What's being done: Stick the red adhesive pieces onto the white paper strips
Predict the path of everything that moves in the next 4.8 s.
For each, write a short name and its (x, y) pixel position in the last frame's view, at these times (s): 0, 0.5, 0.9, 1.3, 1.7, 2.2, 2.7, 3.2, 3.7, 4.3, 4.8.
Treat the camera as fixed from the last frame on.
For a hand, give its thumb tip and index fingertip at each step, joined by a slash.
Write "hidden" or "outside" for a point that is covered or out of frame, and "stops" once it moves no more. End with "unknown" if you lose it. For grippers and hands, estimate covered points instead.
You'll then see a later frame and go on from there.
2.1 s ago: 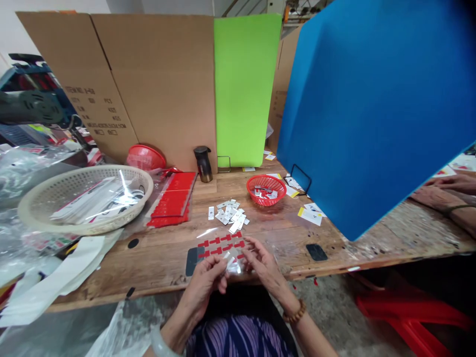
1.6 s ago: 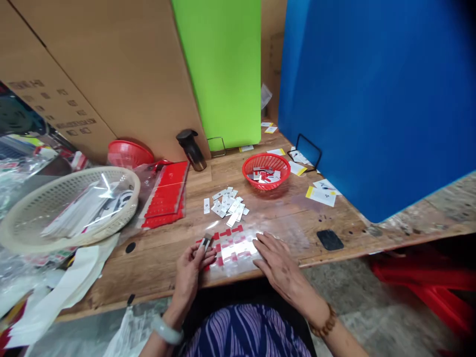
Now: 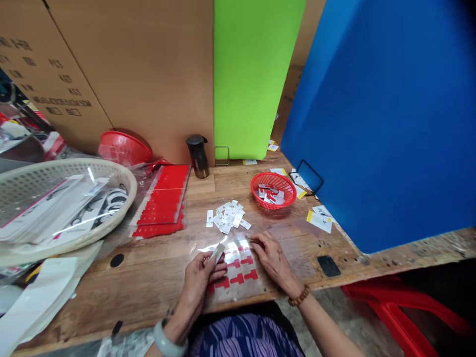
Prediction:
white paper strip: (217, 254) (231, 235) (231, 233) (231, 233) (230, 233) (228, 235) (229, 254) (233, 253) (233, 253) (231, 251) (230, 250)
red adhesive piece: (244, 248) (244, 248) (244, 248) (241, 249) (241, 249) (246, 250) (236, 256) stops
left hand: (221, 254)/(218, 254) (234, 235)/(231, 235) (232, 232)/(230, 232) (232, 233)/(229, 234) (232, 232)/(230, 233) (230, 237)/(226, 232) (234, 262)/(233, 249) (240, 261)/(237, 248) (240, 261)/(238, 248) (242, 253)/(237, 249) (242, 252)/(236, 248)
right hand: (255, 243)/(250, 244) (250, 246)/(246, 248) (249, 246)/(246, 248) (249, 246)/(244, 242) (248, 246)/(246, 249) (253, 247)/(254, 249) (243, 250)/(245, 252) stops

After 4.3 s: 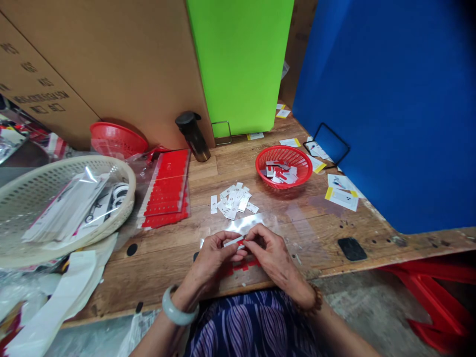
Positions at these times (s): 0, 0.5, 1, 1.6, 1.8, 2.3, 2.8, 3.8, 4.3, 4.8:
white paper strip: (234, 241) (232, 240) (232, 242) (231, 243) (229, 244) (224, 244) (222, 248) (223, 249) (224, 256) (228, 253)
red adhesive piece: (240, 243) (241, 241) (240, 241) (240, 243) (241, 243) (235, 243) (229, 242) (228, 243) (232, 251) (232, 250)
left hand: (245, 244)/(242, 237) (245, 243)/(240, 237) (244, 245)/(239, 238) (243, 246)/(238, 238) (239, 248)/(236, 239) (232, 247)/(230, 241) (231, 247)/(227, 243) (231, 250)/(232, 250) (234, 253)/(233, 256) (229, 247)/(231, 247)
right hand: (248, 241)/(248, 245) (249, 240)/(249, 244) (248, 239)/(247, 242) (249, 237)/(250, 230) (254, 229)/(253, 231) (231, 254)/(234, 242) (231, 244)/(231, 243) (230, 243)/(227, 240) (231, 240)/(232, 250) (234, 255)/(233, 248)

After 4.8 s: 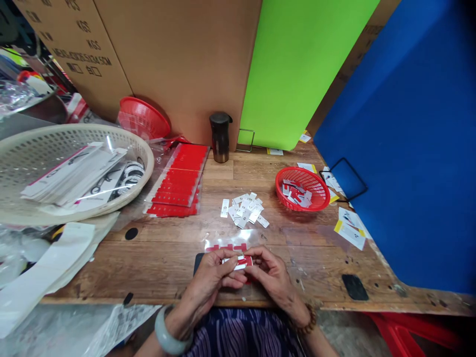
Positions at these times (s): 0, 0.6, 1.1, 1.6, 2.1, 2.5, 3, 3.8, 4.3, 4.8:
white paper strip: (225, 208) (225, 208) (225, 208) (225, 212) (221, 218) (224, 214) (233, 228) (253, 253) (238, 241) (247, 243)
left hand: (244, 258)/(241, 257) (243, 260)/(245, 264) (236, 267)/(240, 252) (233, 263)/(238, 255) (233, 262)/(239, 257) (234, 262)/(240, 257) (236, 233)/(231, 225) (254, 254)/(254, 258) (242, 241)/(237, 243) (252, 244)/(248, 243)
right hand: (245, 267)/(243, 258) (245, 262)/(248, 267) (265, 205)/(266, 203) (227, 207)/(225, 205) (231, 213)/(222, 216) (233, 218)/(228, 216) (237, 242)/(228, 239) (258, 248)/(252, 244) (279, 252)/(276, 252) (268, 259)/(260, 253)

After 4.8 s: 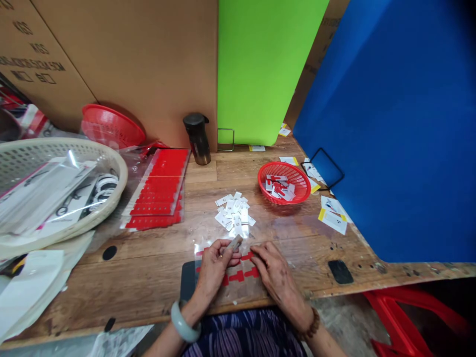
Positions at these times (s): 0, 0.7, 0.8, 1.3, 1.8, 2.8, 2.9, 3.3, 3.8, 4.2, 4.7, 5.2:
white paper strip: (234, 245) (233, 244) (233, 244) (233, 244) (233, 244) (232, 266) (232, 266) (233, 265) (231, 264) stops
red adhesive piece: (248, 257) (247, 257) (246, 257) (246, 258) (247, 265) (237, 263) stops
left hand: (238, 245)/(235, 245) (235, 245)/(233, 245) (235, 245)/(233, 245) (235, 246)/(233, 245) (235, 245)/(232, 241) (239, 273)/(236, 256) (238, 273)/(236, 256) (239, 273)/(237, 256) (242, 271)/(237, 258) (239, 264)/(231, 256) stops
right hand: (256, 258)/(248, 253) (257, 256)/(249, 256) (257, 256)/(251, 260) (256, 255)/(251, 259) (256, 264)/(257, 268) (247, 261)/(246, 265) (247, 260)/(245, 265) (248, 261)/(246, 266) (244, 261)/(244, 266) (242, 263)/(241, 270) (244, 258)/(242, 263) (245, 259)/(241, 265)

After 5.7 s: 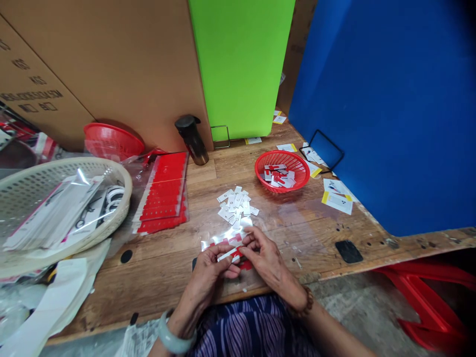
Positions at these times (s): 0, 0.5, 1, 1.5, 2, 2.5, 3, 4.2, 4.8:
white paper strip: (228, 254) (229, 256) (228, 256) (229, 257) (242, 228) hidden hidden hidden hidden
red adhesive piece: (237, 254) (238, 255) (238, 257) (240, 254) (250, 225) hidden hidden hidden hidden
white paper strip: hidden hidden hidden hidden hidden hidden (246, 206) (241, 251) (236, 248)
left hand: (239, 257)/(236, 250) (240, 257)/(237, 251) (240, 259)/(237, 254) (240, 258)/(237, 254) (236, 251)/(231, 239) (239, 253)/(235, 247) (239, 254)/(235, 247) (240, 251)/(234, 251) (240, 247)/(235, 249)
right hand: (243, 246)/(242, 234) (241, 252)/(242, 255) (239, 247)/(246, 261) (235, 257)/(242, 256) (254, 220)/(258, 223) (244, 206)/(244, 203) (246, 202)/(243, 197) (251, 256)/(248, 247) (258, 249)/(255, 232)

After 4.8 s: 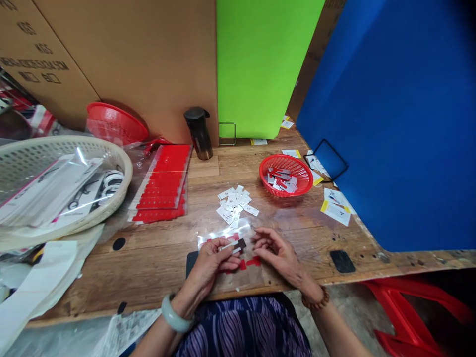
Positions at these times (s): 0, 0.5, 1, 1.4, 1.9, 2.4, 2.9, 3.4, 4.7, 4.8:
white paper strip: (234, 247) (242, 238) (246, 242) (246, 241) (245, 239) (232, 250) (233, 252) (234, 251) (229, 249) (230, 250)
red adhesive piece: (253, 262) (253, 262) (261, 253) (261, 253) (269, 268) (243, 251) (239, 252) stops
left hand: (238, 247)/(233, 248) (245, 236)/(239, 238) (250, 240)/(244, 239) (251, 241)/(244, 239) (250, 239)/(245, 236) (236, 257)/(234, 245) (237, 259)/(237, 246) (240, 257)/(238, 245) (239, 250)/(233, 245) (240, 250)/(233, 244)
right hand: (256, 250)/(254, 233) (270, 242)/(266, 244) (269, 251)/(265, 254) (268, 251)/(266, 256) (276, 260)/(279, 266) (250, 247)/(252, 249) (248, 249)/(247, 252) stops

